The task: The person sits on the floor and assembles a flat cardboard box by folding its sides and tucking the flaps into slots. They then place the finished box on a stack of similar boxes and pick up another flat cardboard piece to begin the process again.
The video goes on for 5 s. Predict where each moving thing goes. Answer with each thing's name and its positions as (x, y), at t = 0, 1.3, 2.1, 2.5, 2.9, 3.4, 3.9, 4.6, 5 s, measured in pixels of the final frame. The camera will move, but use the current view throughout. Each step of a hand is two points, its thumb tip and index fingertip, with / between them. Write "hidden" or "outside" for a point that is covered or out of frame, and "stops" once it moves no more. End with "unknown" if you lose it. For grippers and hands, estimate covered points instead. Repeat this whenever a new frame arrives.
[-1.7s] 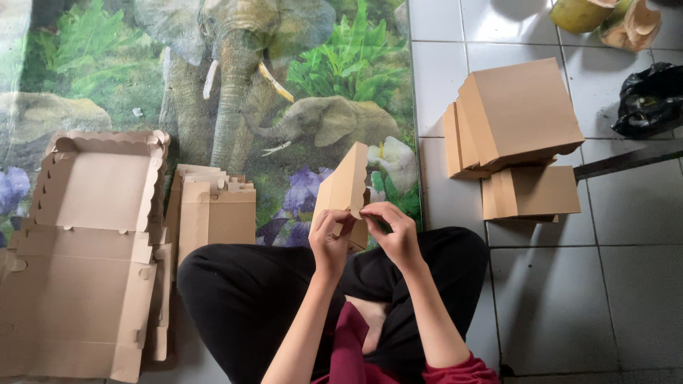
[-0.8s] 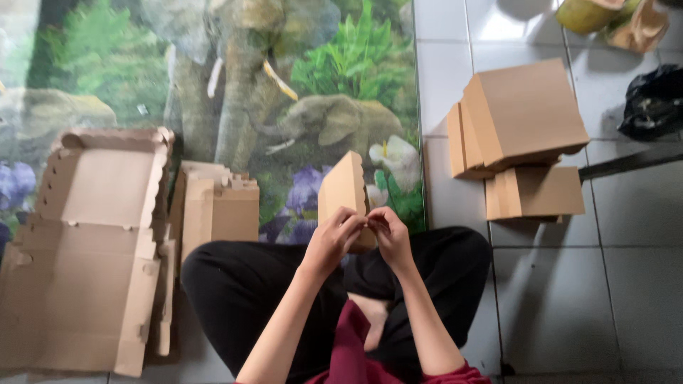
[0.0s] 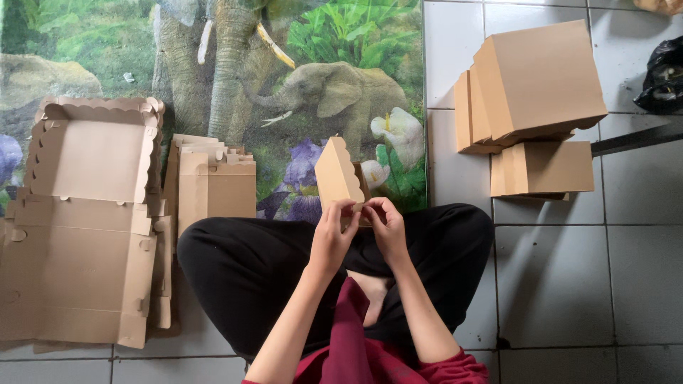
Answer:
small brown cardboard box: (339, 178) (338, 181) (340, 182) (366, 182) (358, 180) (358, 194) (358, 194) (360, 191) (354, 187)
left hand: (359, 214)/(354, 203) (355, 219)/(351, 209) (349, 227)/(352, 211) (355, 224)/(366, 208) (330, 209)/(345, 214) (330, 216)/(334, 221) (333, 218)/(334, 223) (335, 214)/(330, 214) (327, 210)/(322, 209)
right hand: (365, 206)/(363, 206) (353, 210)/(354, 206) (355, 219)/(363, 205) (356, 217)/(359, 215) (340, 213)/(343, 214) (394, 195)/(385, 196) (390, 192)/(400, 187) (398, 195)/(406, 189) (391, 190)/(395, 181)

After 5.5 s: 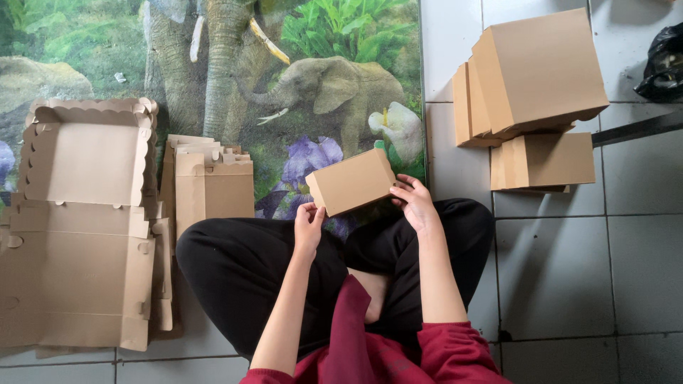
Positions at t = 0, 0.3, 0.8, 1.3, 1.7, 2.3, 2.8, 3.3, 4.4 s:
small brown cardboard box: (351, 182) (351, 181) (352, 180) (340, 177) stops
left hand: (324, 207)/(318, 205) (322, 204)/(318, 203) (325, 206)/(320, 203) (299, 188)/(299, 185) (301, 184)/(302, 180) (300, 184)/(301, 180) (300, 185)/(302, 182) (300, 187)/(301, 183) (302, 189)/(303, 190)
right hand: (390, 189)/(399, 175) (389, 188)/(396, 176) (388, 188)/(397, 176) (376, 197)/(380, 186) (374, 195)/(378, 185) (377, 189)/(380, 184) (375, 191)/(378, 187) (376, 194)/(380, 190) (368, 192)/(374, 179)

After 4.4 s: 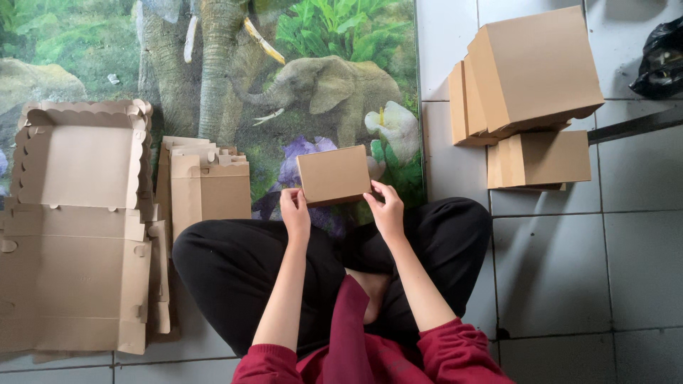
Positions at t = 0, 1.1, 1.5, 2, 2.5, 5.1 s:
small brown cardboard box: (334, 175) (351, 168) (530, 164) (590, 156) (587, 151) (594, 151)
left hand: (299, 192)/(300, 193) (320, 201)/(320, 183) (466, 199)/(484, 175) (554, 195)/(547, 175) (555, 183)/(541, 168) (135, 241)/(140, 252)
right hand: (365, 195)/(371, 181) (382, 191)/(385, 184) (559, 207)/(571, 200) (626, 193)/(636, 179) (616, 177)/(627, 165) unknown

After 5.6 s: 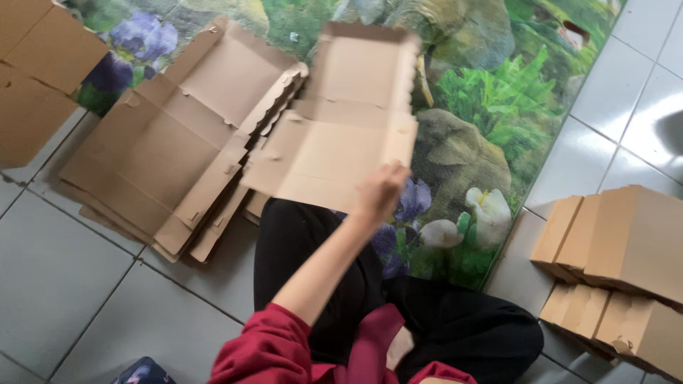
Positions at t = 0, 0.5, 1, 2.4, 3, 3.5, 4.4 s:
large scalloped cardboard box blank: (344, 123) (410, 143) (407, 145) (426, 224) (495, 128) (416, 183) (426, 182)
left hand: (393, 179)/(402, 180) (378, 189)/(386, 187) (333, 177)/(332, 165) (363, 146)/(367, 154) (434, 163)/(433, 147) (384, 196)/(379, 189) (400, 245)/(410, 221)

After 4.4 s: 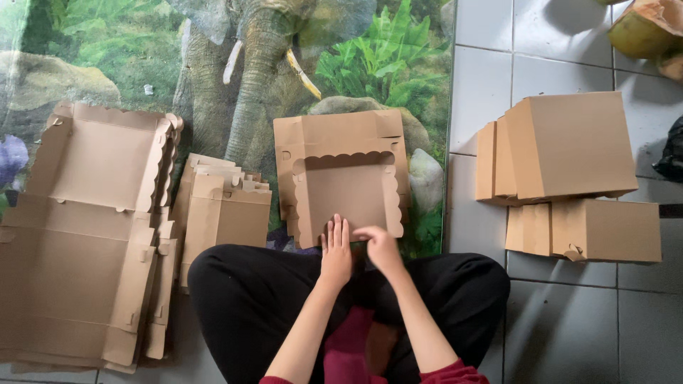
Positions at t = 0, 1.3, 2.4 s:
large scalloped cardboard box blank: (341, 179) (343, 163) (341, 163)
left hand: (346, 249)/(345, 222) (345, 213)/(337, 187) (344, 213)/(337, 186)
right hand: (373, 242)/(353, 232) (353, 178)/(368, 155) (353, 175)/(367, 154)

